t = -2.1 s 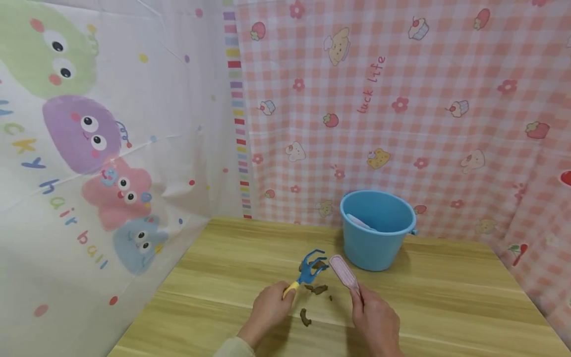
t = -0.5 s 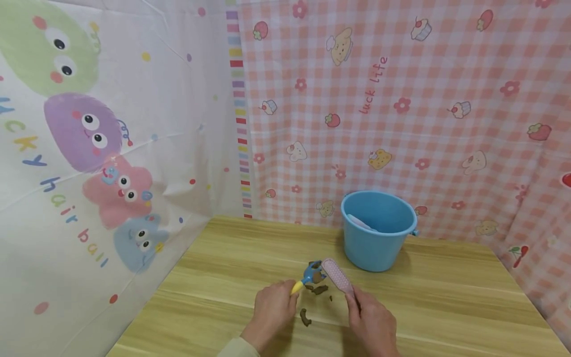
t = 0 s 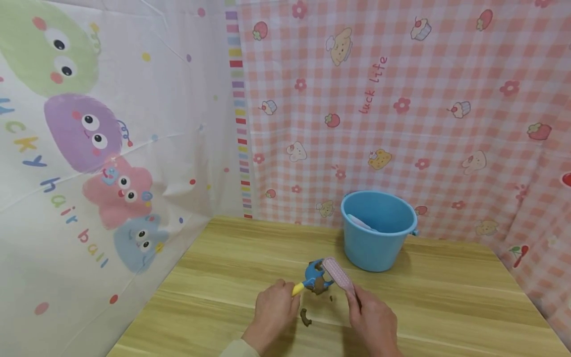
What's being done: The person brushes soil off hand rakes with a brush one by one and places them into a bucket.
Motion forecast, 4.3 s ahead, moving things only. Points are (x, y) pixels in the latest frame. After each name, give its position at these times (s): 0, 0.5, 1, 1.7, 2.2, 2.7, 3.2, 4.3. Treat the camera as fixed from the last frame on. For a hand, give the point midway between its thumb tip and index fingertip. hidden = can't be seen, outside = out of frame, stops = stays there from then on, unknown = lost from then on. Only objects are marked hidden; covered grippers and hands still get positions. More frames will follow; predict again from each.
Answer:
blue hand rake with yellow handle: (304, 285) (311, 295) (311, 295) (306, 294) stops
pink brush: (344, 283) (339, 286) (332, 294) (340, 288) (337, 289) (345, 286) (334, 293) (344, 290)
left hand: (294, 288) (298, 297) stops
right hand: (344, 283) (338, 287) (334, 297) (340, 290) (336, 291) (341, 292) (336, 297) (345, 295)

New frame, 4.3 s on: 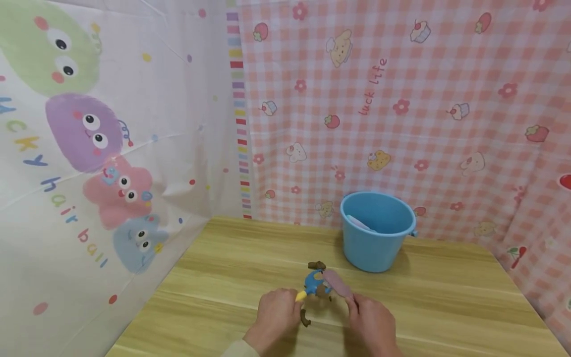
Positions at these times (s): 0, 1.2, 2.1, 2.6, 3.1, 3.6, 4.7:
pink brush: (344, 291) (347, 291) (342, 287) (335, 289) (335, 288) (331, 293) (339, 283)

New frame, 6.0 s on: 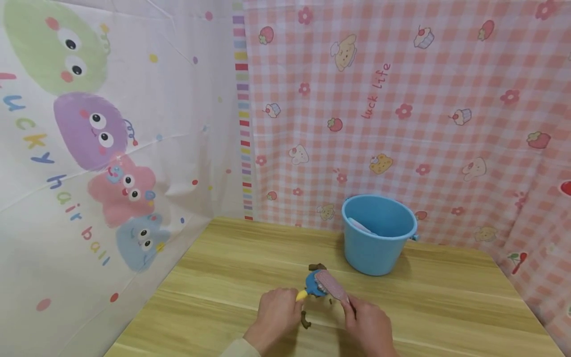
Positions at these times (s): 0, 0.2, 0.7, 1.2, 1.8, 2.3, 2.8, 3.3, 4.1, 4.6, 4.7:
blue hand rake with yellow handle: (307, 292) (307, 292) (307, 292) (309, 294) (316, 299) (316, 298) (311, 293) (311, 292) (305, 280) stops
pink brush: (338, 292) (340, 292) (341, 288) (338, 292) (347, 289) (349, 282) (348, 290) (341, 285) (359, 280) (363, 285) (366, 287)
left hand: (296, 298) (297, 299) (297, 298) (299, 299) (304, 304) (305, 304) (300, 299) (301, 296) (298, 286) stops
right hand: (338, 294) (340, 295) (341, 290) (338, 294) (345, 296) (347, 283) (347, 293) (343, 289) (358, 285) (360, 289) (364, 290)

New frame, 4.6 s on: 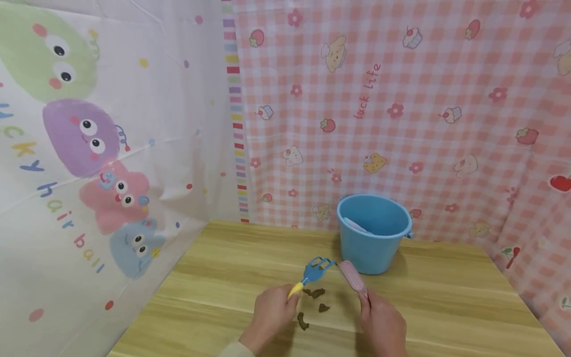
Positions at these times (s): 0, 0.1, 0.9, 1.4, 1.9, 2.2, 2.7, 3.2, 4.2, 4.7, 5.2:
blue hand rake with yellow handle: (302, 284) (299, 280) (295, 266) (296, 242) (301, 227) (307, 222) (331, 217) (351, 211) (369, 221) (374, 227) (379, 228)
pink brush: (359, 285) (362, 286) (376, 287) (384, 297) (383, 300) (381, 303) (379, 305) (378, 305) (381, 305) stops
left hand: (296, 291) (297, 287) (293, 266) (293, 247) (295, 233) (300, 227) (322, 216) (339, 213) (359, 216) (363, 219) (367, 221)
right hand: (357, 288) (360, 289) (374, 291) (382, 302) (381, 309) (380, 308) (377, 309) (376, 310) (380, 310) (382, 311) (385, 311)

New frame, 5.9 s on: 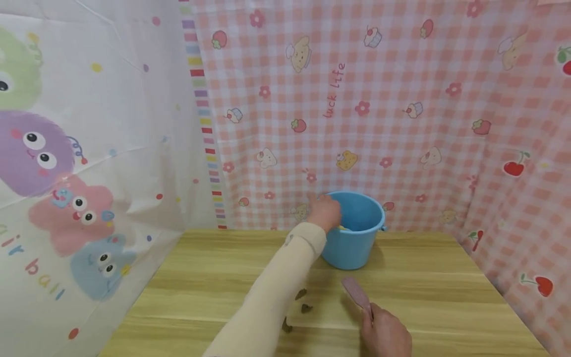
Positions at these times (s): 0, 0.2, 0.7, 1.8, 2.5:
pink brush: (362, 299) (363, 295) (361, 292) (352, 299) (333, 304)
left hand: (332, 211) (332, 210) (303, 217) (251, 285) (253, 294)
right hand: (361, 303) (362, 301) (359, 299) (352, 305) (334, 315)

